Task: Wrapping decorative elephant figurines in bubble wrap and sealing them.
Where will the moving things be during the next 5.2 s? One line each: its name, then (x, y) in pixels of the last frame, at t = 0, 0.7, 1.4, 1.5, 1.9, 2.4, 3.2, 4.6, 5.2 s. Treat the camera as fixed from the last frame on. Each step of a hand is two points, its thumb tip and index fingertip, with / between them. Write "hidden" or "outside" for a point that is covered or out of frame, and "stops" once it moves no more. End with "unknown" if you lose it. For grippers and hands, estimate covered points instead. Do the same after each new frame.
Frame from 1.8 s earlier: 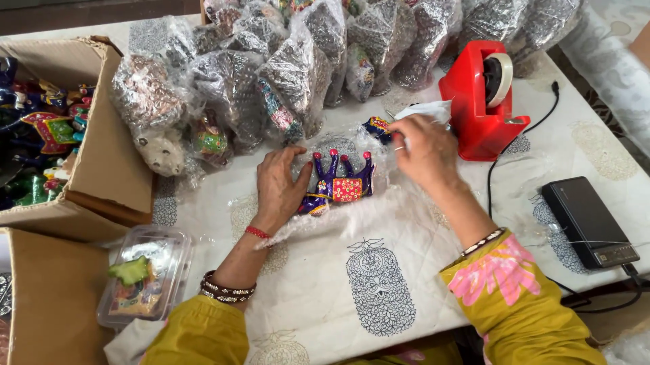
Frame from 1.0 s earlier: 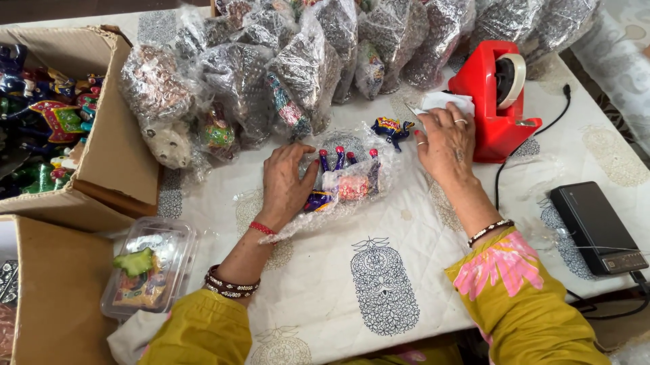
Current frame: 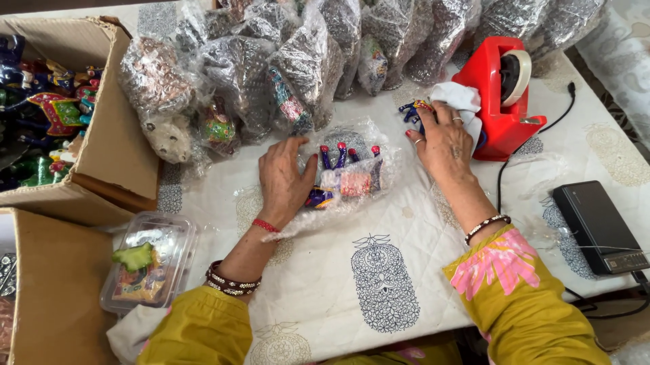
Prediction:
purple figurine with red saddle: (344, 181) (340, 180) (340, 179) (339, 178) (340, 180) (340, 180) (357, 169) (363, 165) (367, 157)
clear bubble wrap sheet: (347, 186) (336, 193) (335, 193) (335, 191) (335, 195) (334, 194) (332, 190) (336, 194) (341, 178)
white cloth: (459, 104) (447, 116) stops
left hand: (314, 157)/(305, 143) (310, 150)/(301, 149) (310, 155)/(299, 142) (310, 158)/(299, 141) (304, 156)/(295, 137) (309, 162)/(301, 131) (295, 162)/(294, 135) (348, 215)/(323, 131) (367, 223)/(360, 201)
right hand: (412, 135)/(420, 110) (354, 178)/(356, 162) (365, 203)/(365, 196) (361, 191)/(361, 186) (344, 196)/(345, 168) (349, 199)/(344, 167) (364, 189)/(361, 157) (371, 185)/(365, 155) (370, 174)/(370, 144)

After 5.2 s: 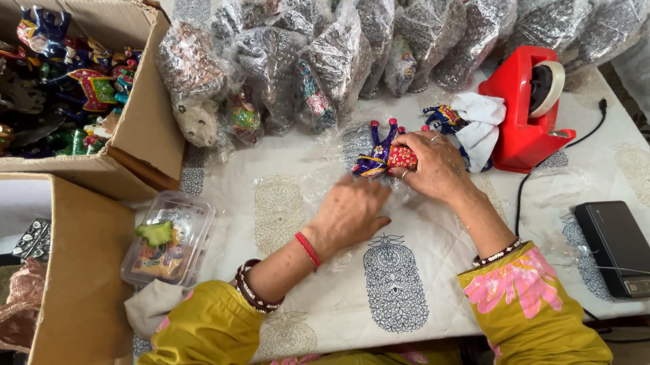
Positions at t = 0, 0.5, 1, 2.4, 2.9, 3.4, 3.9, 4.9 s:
purple figurine with red saddle: (392, 156) (372, 170) (367, 171) (369, 161) (371, 172) (369, 174) (362, 193) (359, 195)
clear bubble wrap sheet: (366, 174) (368, 183) (372, 168) (372, 156) (378, 157) (372, 159) (360, 178) (354, 175)
left hand: (388, 222)/(382, 199) (394, 233)/(399, 229) (381, 204)/(404, 186) (380, 191)/(378, 187) (370, 180)/(365, 160) (369, 184)/(364, 157) (357, 177)/(362, 146) (326, 148)/(319, 126)
right hand: (394, 173)/(397, 143) (375, 187)/(376, 157) (398, 169)/(391, 154) (402, 151)/(406, 126) (419, 137)/(436, 111) (383, 178)/(382, 164) (378, 192)/(379, 179) (376, 197)/(374, 182)

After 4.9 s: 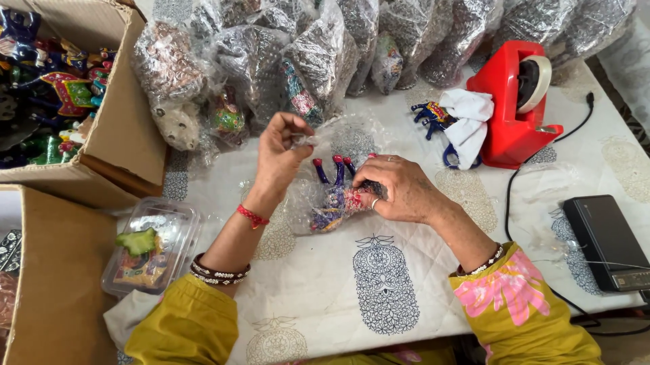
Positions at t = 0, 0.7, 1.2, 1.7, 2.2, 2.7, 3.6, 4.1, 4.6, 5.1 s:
purple figurine with red saddle: (346, 197) (346, 196) (345, 197) (351, 194) (357, 191) stops
clear bubble wrap sheet: (340, 176) (337, 178) (340, 180) (352, 184) (365, 178) (362, 177) (354, 179) (363, 178) (353, 177) (355, 177)
left hand: (312, 149)/(304, 128) (322, 153)/(290, 118) (328, 158)/(326, 148) (352, 208)/(344, 186) (343, 207)/(341, 187) (343, 207)/(338, 188) (352, 204)/(342, 177) (356, 203)/(342, 181) (356, 201)/(344, 181) (351, 195)/(351, 179)
right hand: (363, 198)/(360, 184) (362, 195)/(359, 182) (362, 195)/(359, 182) (367, 193)/(360, 181) (398, 145)/(400, 121) (383, 155)/(382, 144) (373, 184)/(370, 178) (400, 156)/(398, 140) (364, 173)/(360, 166) (375, 177)/(367, 170)

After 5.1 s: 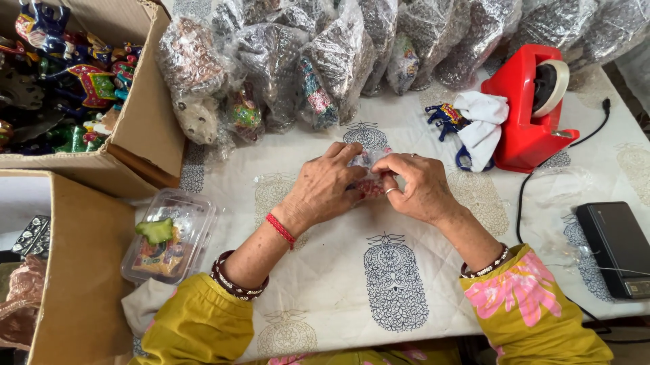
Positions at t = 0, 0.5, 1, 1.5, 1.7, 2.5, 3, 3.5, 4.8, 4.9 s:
purple figurine with red saddle: (370, 185) (369, 185) (370, 183) (373, 184) (371, 183) (370, 179) (368, 175) (376, 179) (364, 170) (364, 168)
clear bubble wrap sheet: (368, 174) (367, 176) (373, 174) (376, 175) (375, 174) (369, 168) (366, 163) (374, 167) (359, 162) (357, 161)
left hand: (363, 192)/(364, 177) (358, 192)/(361, 175) (361, 192)/(368, 168) (357, 191)/(367, 178) (358, 191)/(365, 175) (364, 190)/(361, 181) (365, 188)/(370, 162) (369, 190)/(374, 177) (365, 197)/(366, 197) (373, 199)/(370, 200)
right hand: (388, 176)/(381, 168) (375, 182)/(375, 167) (377, 180)/(375, 144) (397, 164)/(401, 144) (392, 184)/(392, 166) (383, 173)/(384, 171) (378, 189)/(377, 183) (392, 172)/(386, 158) (390, 186)/(374, 173) (394, 184)/(375, 174)

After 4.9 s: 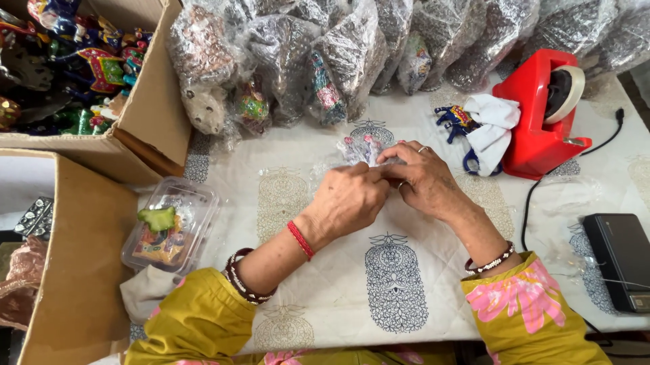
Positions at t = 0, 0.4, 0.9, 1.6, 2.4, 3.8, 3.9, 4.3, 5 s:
purple figurine with red saddle: (371, 165) (364, 181) (363, 182) (365, 184) (368, 181) (375, 179) (376, 179) (374, 180) (374, 175)
clear bubble wrap sheet: (365, 158) (357, 174) (357, 173) (359, 177) (367, 173) (373, 168) stops
left hand: (378, 196)/(375, 197) (337, 155)/(314, 139) (335, 158)/(341, 148) (343, 163)/(339, 162) (356, 173)/(357, 166) (359, 184)/(365, 177) (364, 188)/(367, 175) (363, 179)/(369, 167) (365, 178)/(355, 155)

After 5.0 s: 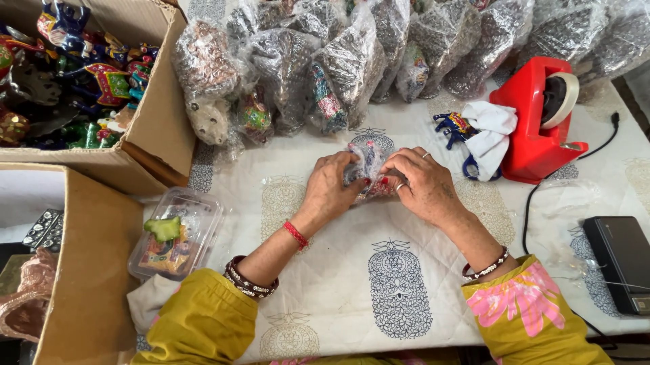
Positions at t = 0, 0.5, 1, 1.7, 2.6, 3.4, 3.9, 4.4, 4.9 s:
purple figurine with red saddle: (373, 180) (373, 173) (375, 168) (374, 165) (375, 170) (377, 163) (377, 172) stops
clear bubble wrap sheet: (370, 172) (372, 164) (376, 157) (373, 155) (376, 163) (378, 156) (377, 165) stops
left hand: (364, 184)/(354, 161) (362, 180)/(368, 157) (361, 177)/(366, 158) (364, 173)/(347, 129) (363, 184)/(372, 141) (366, 180)/(380, 163) (364, 181)/(378, 165) (363, 178)/(375, 162) (365, 178)/(378, 160)
right hand: (395, 179)/(387, 170) (394, 185)/(381, 145) (401, 184)/(379, 155) (399, 179)/(380, 161) (394, 178)/(385, 172) (381, 184)/(381, 176) unknown

